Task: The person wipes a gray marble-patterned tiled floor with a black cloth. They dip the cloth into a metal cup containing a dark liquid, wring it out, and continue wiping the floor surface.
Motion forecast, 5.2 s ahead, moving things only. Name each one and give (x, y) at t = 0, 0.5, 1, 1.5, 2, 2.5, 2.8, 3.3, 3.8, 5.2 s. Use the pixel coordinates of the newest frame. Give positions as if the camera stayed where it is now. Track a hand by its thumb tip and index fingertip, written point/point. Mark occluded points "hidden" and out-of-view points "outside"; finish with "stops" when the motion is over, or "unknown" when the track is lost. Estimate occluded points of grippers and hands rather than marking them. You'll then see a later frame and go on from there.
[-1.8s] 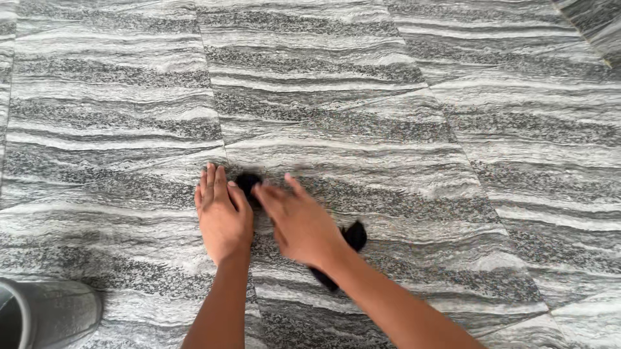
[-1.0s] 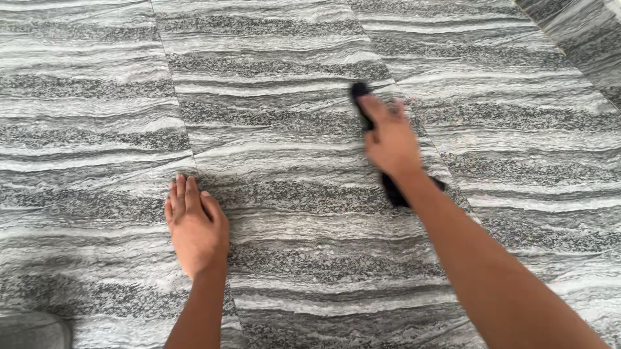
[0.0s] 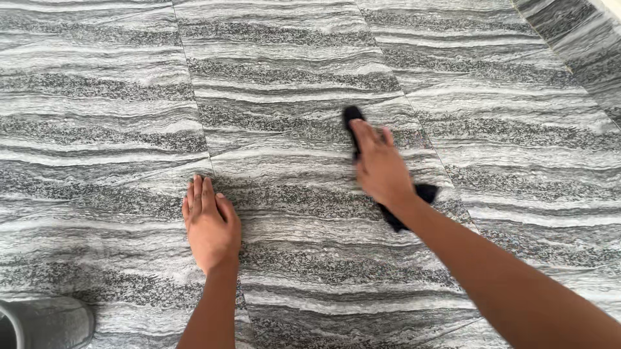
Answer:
black cloth: (380, 174) (301, 246) (419, 168) (283, 202) (392, 253) (387, 148) (281, 195) (334, 295) (452, 173) (427, 186)
left hand: (214, 193)/(205, 178) (217, 193)/(205, 177) (214, 193)/(203, 178) (211, 193)/(202, 177) (213, 193)/(204, 177) (212, 193)/(204, 177) (211, 193)/(204, 177) (238, 215)/(225, 190) (247, 222)/(234, 198) (238, 229)/(226, 202)
right hand: (368, 163)/(357, 125) (283, 267)/(253, 235) (403, 150)/(393, 118) (272, 214)/(245, 184) (376, 253)/(344, 223) (365, 134)/(361, 99) (268, 206)/(244, 174) (335, 311)/(296, 289) (433, 155)/(425, 121) (409, 167)/(403, 131)

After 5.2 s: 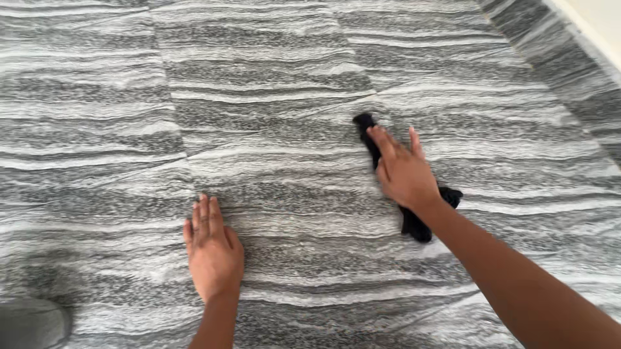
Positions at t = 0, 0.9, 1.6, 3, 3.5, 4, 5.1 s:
black cloth: (400, 179) (357, 215) (354, 149) (319, 148) (321, 250) (469, 166) (333, 257)
left hand: (222, 225)/(211, 199) (224, 216)/(215, 193) (232, 236)/(219, 209) (232, 214)/(221, 192) (228, 210)/(219, 192) (226, 210)/(218, 194) (223, 211)/(213, 191)
right hand: (382, 162)/(376, 129) (343, 205)/(328, 175) (358, 151)/(345, 122) (309, 153)/(283, 132) (316, 269)/(282, 258) (468, 147)/(458, 122) (343, 259)/(303, 253)

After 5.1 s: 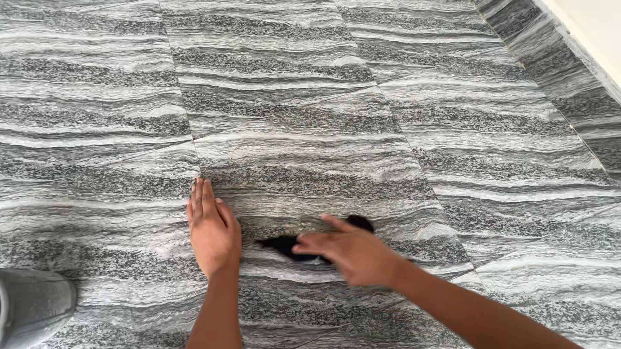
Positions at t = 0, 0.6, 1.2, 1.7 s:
black cloth: (325, 246) (372, 124) (307, 219) (330, 165)
left hand: (216, 200)/(206, 180) (217, 199)/(211, 184) (236, 190)/(228, 177) (236, 190)/(229, 178)
right hand: (335, 249)/(295, 241) (360, 115)/(347, 87) (307, 241)/(265, 215) (335, 131)/(306, 133)

